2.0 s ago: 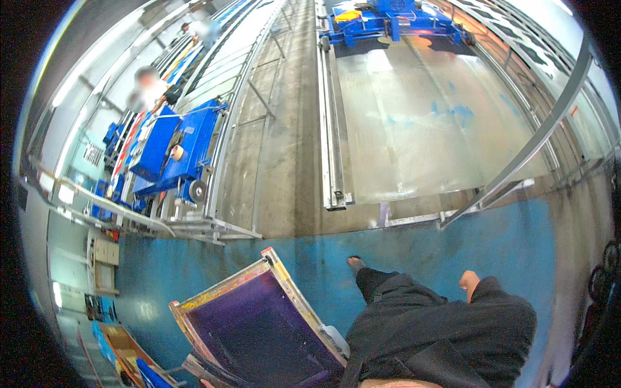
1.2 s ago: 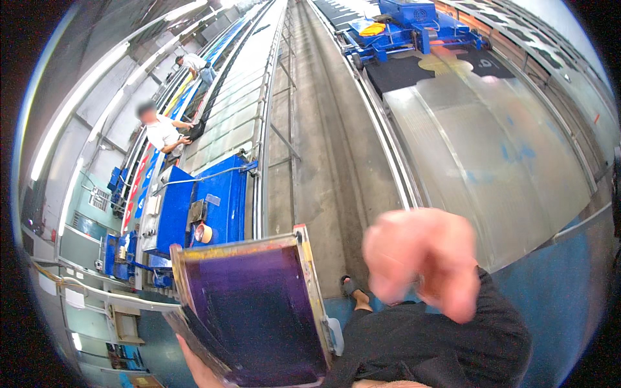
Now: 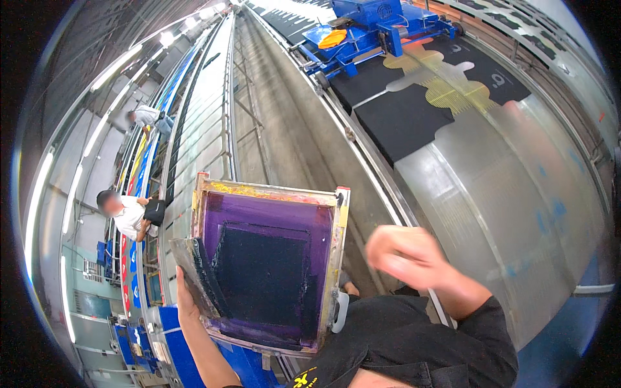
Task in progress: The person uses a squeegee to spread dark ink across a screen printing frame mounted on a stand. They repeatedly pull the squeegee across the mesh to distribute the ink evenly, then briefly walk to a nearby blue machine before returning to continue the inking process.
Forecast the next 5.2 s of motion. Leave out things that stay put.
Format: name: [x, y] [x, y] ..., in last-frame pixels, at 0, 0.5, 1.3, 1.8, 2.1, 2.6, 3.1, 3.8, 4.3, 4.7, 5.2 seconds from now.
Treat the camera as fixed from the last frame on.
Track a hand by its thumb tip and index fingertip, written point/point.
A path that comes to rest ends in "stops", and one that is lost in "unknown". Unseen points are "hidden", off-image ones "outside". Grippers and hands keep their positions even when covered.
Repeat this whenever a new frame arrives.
purple mesh screen printing frame: [268, 268] [271, 154] [395, 116] [393, 117] [396, 120] [398, 128] [399, 128] [399, 132] [402, 132] [399, 130] [395, 127]
ink-stained squeegee: [199, 277] [218, 136] [370, 85] [369, 93] [364, 85] [371, 97] [383, 102] [420, 117] [385, 131] [427, 116] [409, 123]
left hand: [175, 267]/[192, 262] [206, 122]/[218, 126] [366, 73]/[377, 86] [370, 80]/[377, 95] [361, 73]/[368, 87] [369, 100]/[366, 97] [379, 106]/[375, 101] [413, 112]/[420, 113] [375, 124]/[385, 125] [419, 111]/[427, 112] [402, 118]/[405, 116]
right hand: [379, 265]/[381, 267] [296, 185]/[302, 189] [435, 149]/[440, 152] [431, 157]/[437, 161] [430, 161]/[438, 167] [427, 156]/[437, 161] [425, 156]/[436, 162] [424, 160]/[435, 166] [425, 160]/[436, 166] [427, 156]/[441, 161] [411, 129]/[419, 128]

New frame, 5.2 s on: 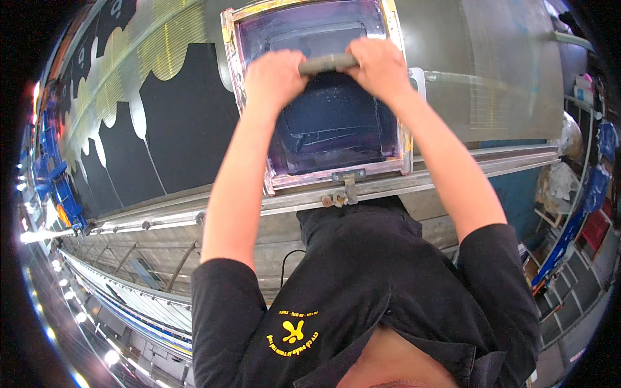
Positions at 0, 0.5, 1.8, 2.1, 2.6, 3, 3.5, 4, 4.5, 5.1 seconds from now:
purple mesh screen printing frame: [322, 92] [320, 86] [210, 107] [201, 112] [205, 121] [205, 121] [205, 112] [209, 108] [159, 132] [133, 159]
ink-stained squeegee: [326, 64] [337, 105] [221, 170] [190, 151] [178, 77] [182, 114] [185, 118] [184, 122] [177, 186] [145, 199]
left hand: [306, 72]/[299, 65] [315, 118]/[306, 107] [206, 193]/[206, 169] [174, 170]/[176, 150] [164, 92]/[165, 83] [172, 124]/[172, 115] [172, 135]/[172, 124] [173, 139]/[172, 126] [170, 198]/[165, 184] [139, 210]/[137, 197]
right hand: [342, 68]/[351, 54] [409, 84]/[415, 79] [280, 79]/[285, 76] [250, 88]/[260, 83] [201, 71]/[219, 55] [193, 116]/[195, 106] [249, 96]/[261, 86] [246, 77]/[253, 73] [196, 97]/[203, 93] [153, 144]/[159, 135]

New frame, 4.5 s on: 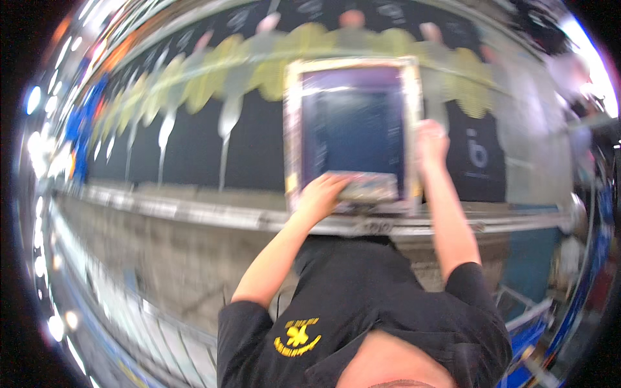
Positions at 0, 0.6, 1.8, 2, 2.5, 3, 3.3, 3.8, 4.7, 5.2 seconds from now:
purple mesh screen printing frame: [352, 134] [280, 144] [267, 139] [267, 139] [285, 149] [273, 145] [235, 138] [201, 147] [190, 151] [187, 145]
ink-stained squeegee: [362, 186] [272, 191] [273, 174] [270, 183] [285, 106] [270, 196] [235, 191] [184, 173] [195, 138] [190, 153]
left hand: [336, 197]/[349, 179] [251, 200]/[259, 184] [258, 176]/[261, 168] [258, 190]/[260, 183] [267, 115]/[273, 107] [251, 209]/[261, 190] [218, 196]/[226, 182] [170, 179]/[178, 168] [188, 142]/[191, 135] [180, 160]/[182, 154]
right hand: [420, 126]/[420, 127] [328, 142]/[336, 139] [291, 181]/[290, 169] [281, 185]/[289, 176] [342, 138]/[348, 138] [343, 123]/[347, 122] [300, 119]/[305, 119] [238, 137]/[244, 136] [202, 141]/[202, 132] [215, 144]/[224, 141]

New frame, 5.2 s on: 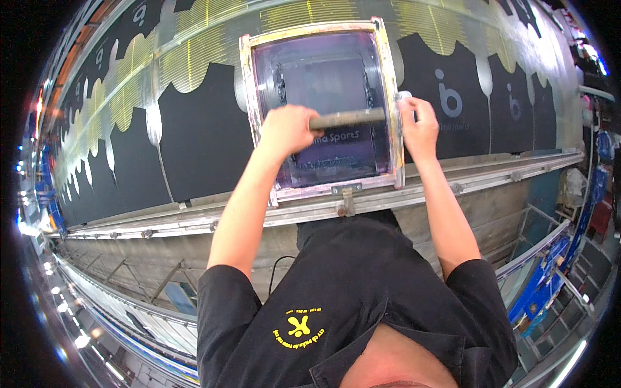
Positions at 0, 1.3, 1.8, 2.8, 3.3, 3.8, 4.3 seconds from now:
purple mesh screen printing frame: [322, 109] [216, 130] [208, 135] [194, 141] [212, 136] [192, 143] [138, 163]
ink-stained squeegee: [340, 120] [234, 189] [196, 103] [208, 193] [194, 91] [209, 192] [159, 204]
left hand: [320, 134]/[317, 123] [214, 204]/[220, 185] [181, 119]/[183, 110] [197, 196]/[199, 186] [182, 109]/[186, 97] [198, 208]/[199, 189] [151, 216]/[152, 202]
right hand: [400, 105]/[406, 100] [296, 102]/[301, 97] [264, 115]/[275, 109] [220, 192]/[218, 181] [264, 109]/[275, 103] [260, 91]/[267, 87] [191, 130]/[197, 126]

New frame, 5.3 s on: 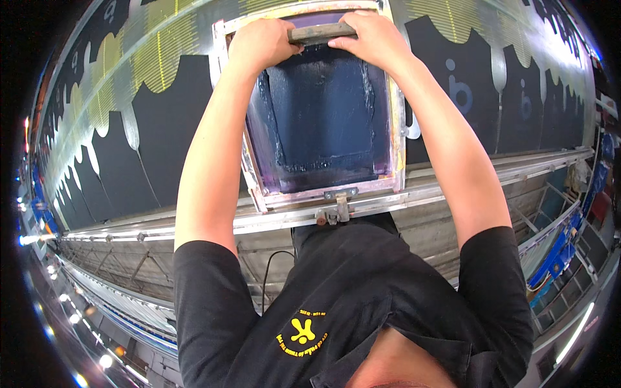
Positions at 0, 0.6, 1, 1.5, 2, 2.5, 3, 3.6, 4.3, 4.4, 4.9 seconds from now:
purple mesh screen printing frame: [316, 109] [316, 109] [316, 103] [312, 111] [195, 134] [202, 132] [191, 147] [178, 144] [190, 135] [176, 149] [118, 174]
ink-stained squeegee: [318, 33] [331, 148] [321, 43] [331, 175] [218, 196] [183, 97] [179, 86] [197, 154] [204, 190] [206, 202] [148, 210]
left hand: [299, 49]/[290, 39] [314, 159]/[309, 148] [295, 60]/[292, 50] [305, 192]/[311, 170] [204, 210]/[205, 192] [165, 117]/[167, 107] [171, 104]/[168, 95] [183, 169]/[178, 159] [191, 203]/[193, 183] [196, 215]/[195, 196] [140, 220]/[139, 205]
right hand: [335, 44]/[347, 28] [376, 136]/[386, 125] [406, 83]/[405, 81] [415, 65]/[414, 62] [285, 93]/[291, 85] [266, 106]/[277, 99] [189, 95]/[197, 80] [236, 140]/[249, 128] [264, 92]/[272, 82] [264, 89]/[272, 79] [167, 132]/[172, 124]

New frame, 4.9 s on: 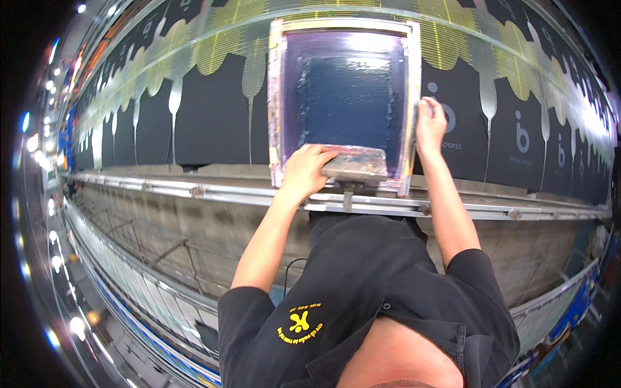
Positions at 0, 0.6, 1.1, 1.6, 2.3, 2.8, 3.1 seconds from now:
purple mesh screen printing frame: [344, 103] [310, 105] [299, 101] [299, 101] [313, 105] [263, 107] [204, 113]
ink-stained squeegee: [349, 164] [326, 67] [323, 57] [312, 145] [319, 104] [271, 160] [210, 160]
left hand: [321, 172]/[334, 153] [301, 75]/[307, 66] [307, 68]/[304, 60] [296, 153]/[296, 143] [288, 116]/[304, 100] [252, 172]/[260, 151] [198, 170]/[203, 154]
right hand: [421, 102]/[423, 99] [387, 105]/[393, 103] [331, 68]/[343, 60] [330, 146]/[339, 137] [392, 90]/[396, 89] [348, 78]/[354, 77] [270, 99]/[278, 94]

